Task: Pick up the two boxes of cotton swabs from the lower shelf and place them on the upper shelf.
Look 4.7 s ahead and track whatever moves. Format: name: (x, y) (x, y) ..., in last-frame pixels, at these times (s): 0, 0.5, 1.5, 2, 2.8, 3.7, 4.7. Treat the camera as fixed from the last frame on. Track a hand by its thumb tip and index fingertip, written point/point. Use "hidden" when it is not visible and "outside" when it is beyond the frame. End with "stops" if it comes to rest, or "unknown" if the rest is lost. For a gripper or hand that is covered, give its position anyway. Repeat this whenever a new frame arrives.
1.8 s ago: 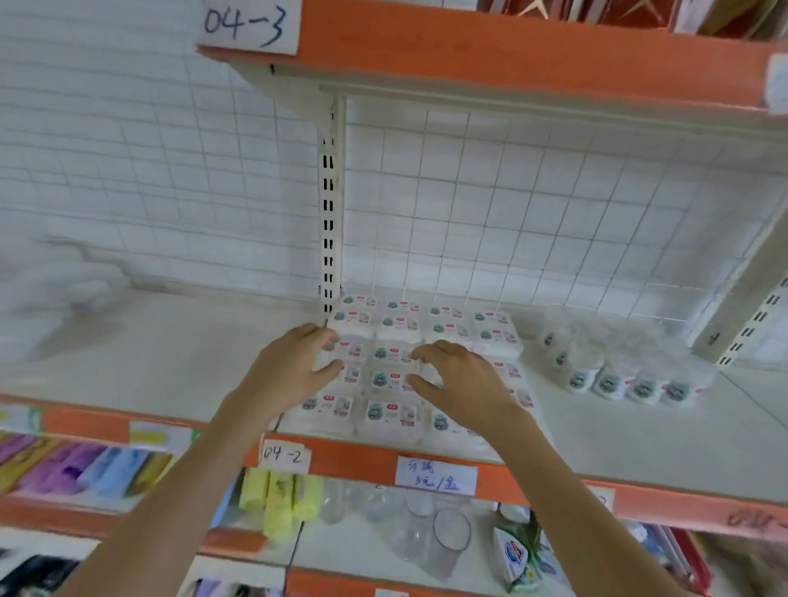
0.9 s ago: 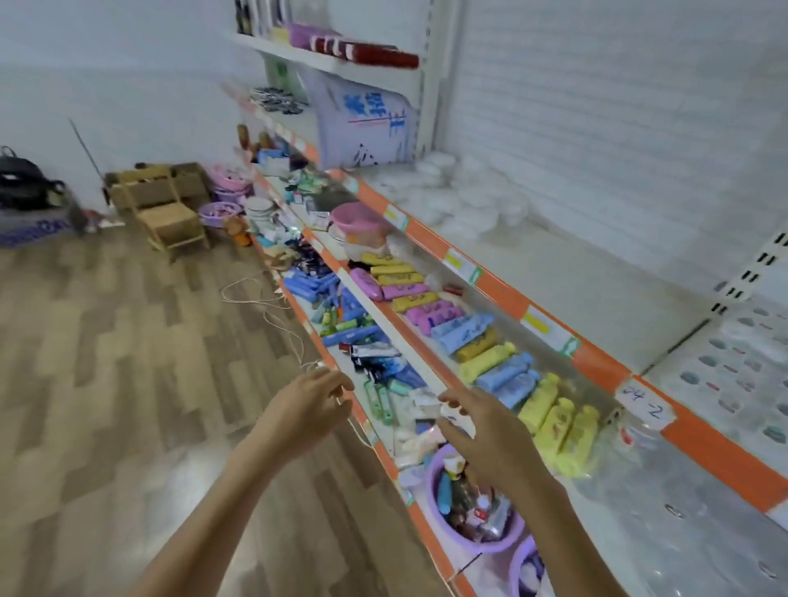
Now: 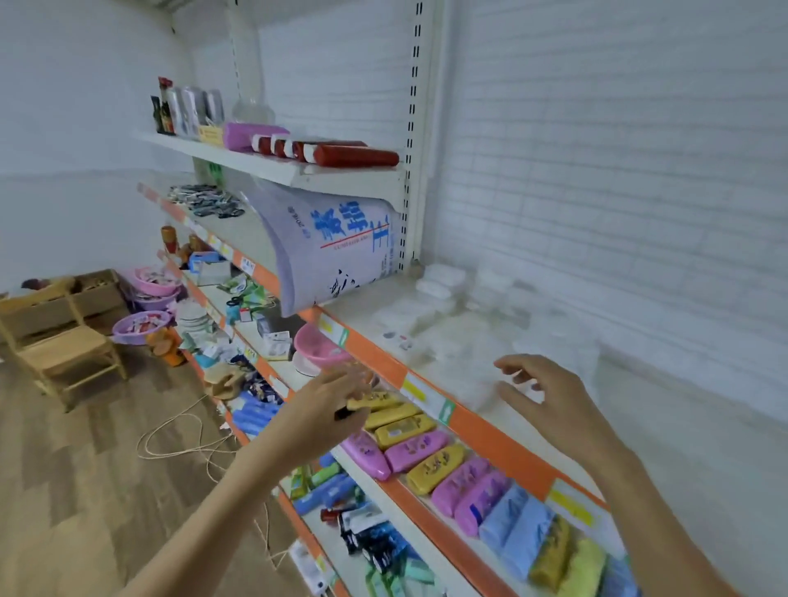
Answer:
clear cotton swab box: hidden (443, 276) (479, 296) (421, 296) (418, 295) (422, 293) outside
clear cotton swab box: hidden (483, 282) (510, 296) (459, 291) (456, 320) (466, 298) outside
left hand: (369, 404)/(375, 389) (451, 307)/(453, 300) (455, 311)/(467, 290) (415, 310)/(432, 285) (409, 306)/(420, 285) (415, 310)/(422, 279) outside
right hand: (495, 388)/(492, 369) (530, 304)/(531, 293) (507, 310)/(525, 281) (450, 295)/(462, 287) (441, 326)/(458, 307) (459, 311)/(474, 280) outside

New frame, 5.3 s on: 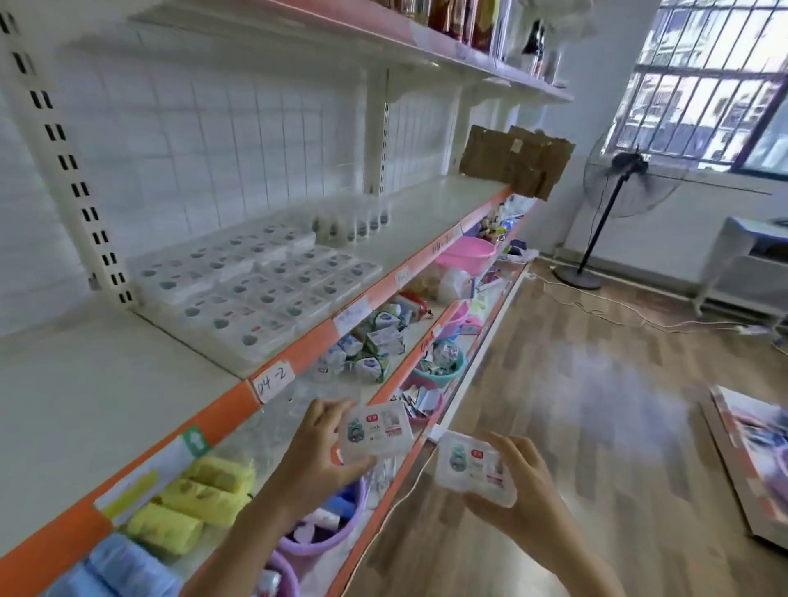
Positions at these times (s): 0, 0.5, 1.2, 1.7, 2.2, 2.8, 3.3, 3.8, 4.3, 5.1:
clear cotton swab box: (376, 432) (317, 263) (290, 252) (287, 255) (286, 256) (287, 254) (287, 254) hidden hidden hidden
clear cotton swab box: (475, 468) (395, 284) (314, 245) (314, 242) (313, 244) (313, 242) (313, 242) hidden hidden hidden
left hand: (375, 453)/(358, 392) (329, 275)/(300, 246) (303, 256)/(272, 239) (297, 261)/(269, 243) (296, 261)/(266, 242) (301, 252)/(268, 228) (392, 341)/(369, 357) (531, 550)/(510, 587) outside unknown
right hand: (459, 498)/(475, 435) (390, 302)/(391, 259) (323, 253)/(311, 235) (322, 248)/(314, 235) (320, 246)/(311, 235) (328, 233)/(313, 222) (409, 303)/(390, 310) (492, 454)/(450, 484) outside unknown

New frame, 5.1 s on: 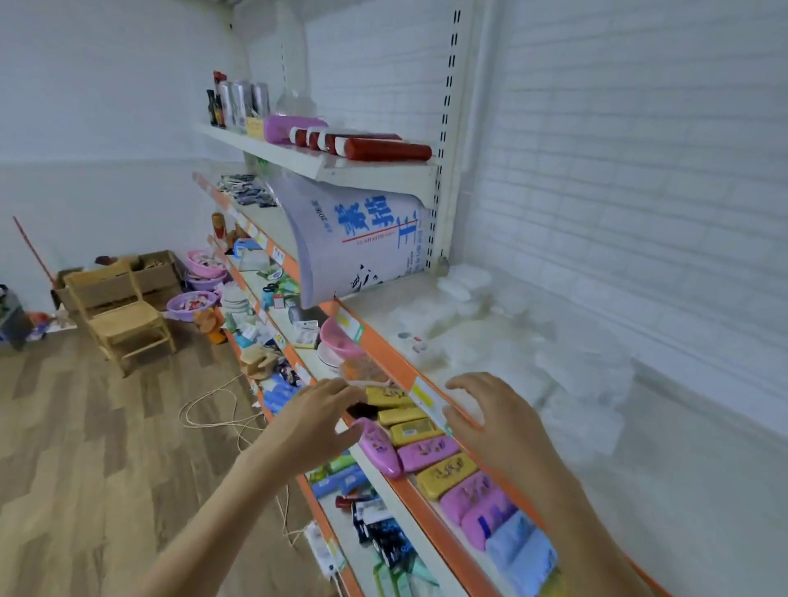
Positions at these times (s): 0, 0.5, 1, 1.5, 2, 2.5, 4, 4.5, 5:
clear cotton swab box: hidden (411, 314) (406, 312) (405, 303) (405, 303) (403, 302) outside hidden hidden
clear cotton swab box: hidden hidden (428, 301) (443, 308) (443, 308) (440, 305) hidden hidden hidden
left hand: (371, 415)/(375, 387) (400, 321)/(410, 301) (401, 320)/(416, 306) (403, 286)/(398, 302) (401, 319)/(413, 295) (402, 318)/(408, 295) outside unknown
right hand: (445, 406)/(443, 385) (441, 306)/(438, 291) (441, 324)/(438, 304) (469, 304)/(460, 307) (439, 328)/(461, 304) (445, 326)/(459, 296) unknown

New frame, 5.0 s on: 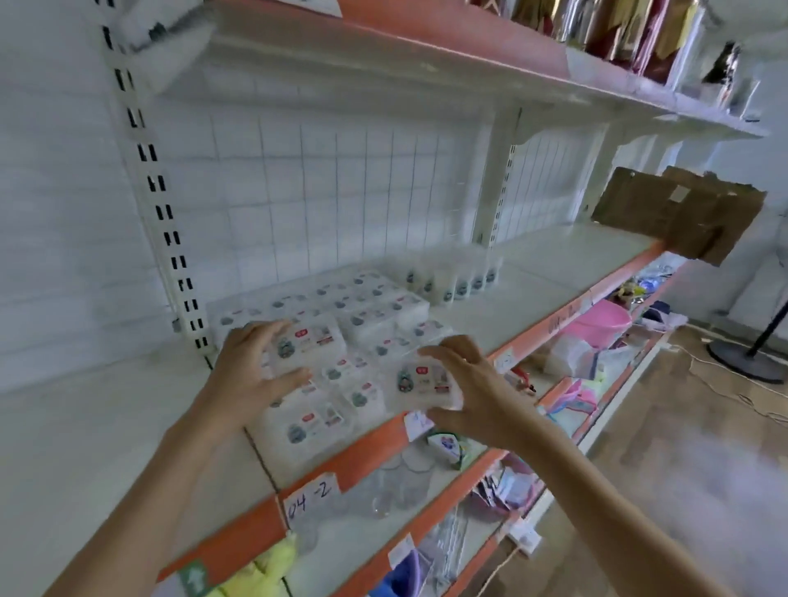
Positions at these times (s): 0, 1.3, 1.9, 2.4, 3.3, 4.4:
clear cotton swab box: (305, 343) (286, 343) (278, 349) (333, 347) hidden hidden
clear cotton swab box: (422, 383) (328, 328) (333, 324) (376, 329) hidden hidden
left hand: (311, 367)/(294, 313) (301, 364)/(241, 341) (278, 370)/(249, 339) (337, 508)/(304, 507) unknown
right hand: (427, 409)/(417, 346) (332, 342)/(321, 324) (340, 340)/(323, 307) (415, 444)/(386, 430) outside unknown

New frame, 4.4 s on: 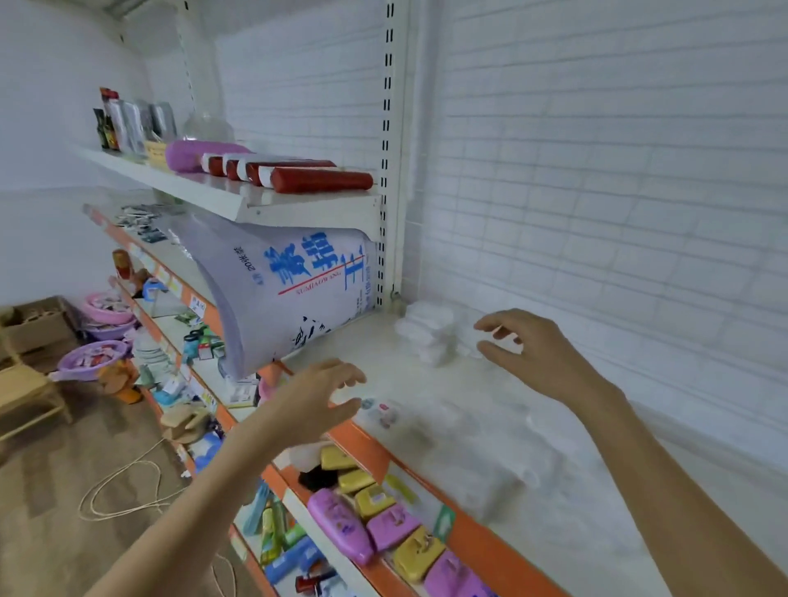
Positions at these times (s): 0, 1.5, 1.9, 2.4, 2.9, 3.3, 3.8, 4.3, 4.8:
clear cotton swab box: (421, 335) (392, 333) (380, 354) (381, 351) (386, 355) (400, 347) outside hidden hidden
clear cotton swab box: hidden (447, 351) (427, 375) (422, 370) (421, 368) (445, 381) outside hidden hidden
left hand: (363, 396)/(368, 374) (383, 310)/(379, 329) (379, 330)/(359, 346) (379, 372)/(391, 337) (382, 371)/(387, 336) (386, 363)/(403, 324) outside unknown
right hand: (479, 345)/(471, 328) (462, 327)/(460, 354) (435, 349)/(438, 371) (412, 388)/(420, 350) (412, 382)/(431, 345) (431, 396)/(457, 356) outside unknown

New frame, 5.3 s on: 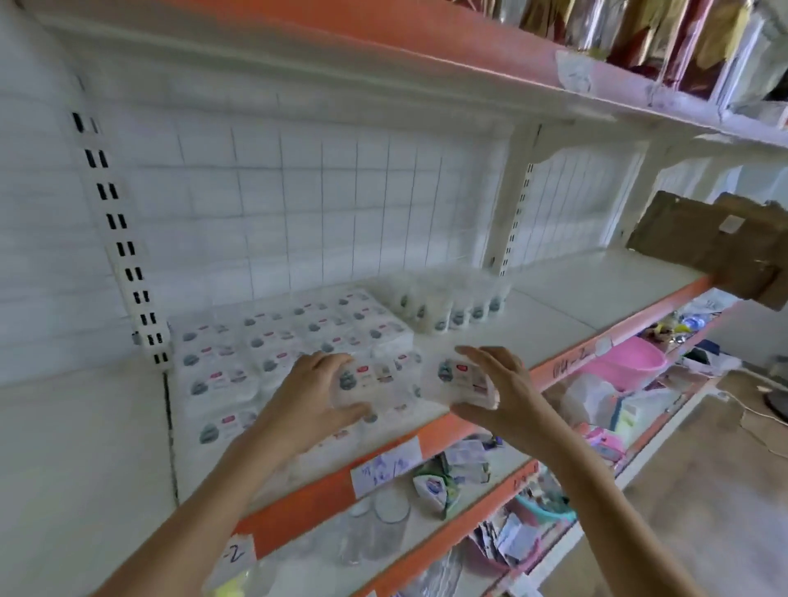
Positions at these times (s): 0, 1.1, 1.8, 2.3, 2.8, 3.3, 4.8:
clear cotton swab box: (367, 378) (357, 368) (356, 365) (356, 365) (356, 365) (356, 365) hidden
clear cotton swab box: (461, 380) (407, 350) (406, 349) (406, 349) (406, 349) hidden hidden
left hand: (378, 400)/(356, 346) (370, 379)/(347, 350) (378, 378)/(344, 336) (419, 562)/(390, 551) outside unknown
right hand: (450, 404)/(454, 344) (416, 364)/(404, 343) (424, 366)/(413, 330) (495, 503)/(464, 495) outside outside outside

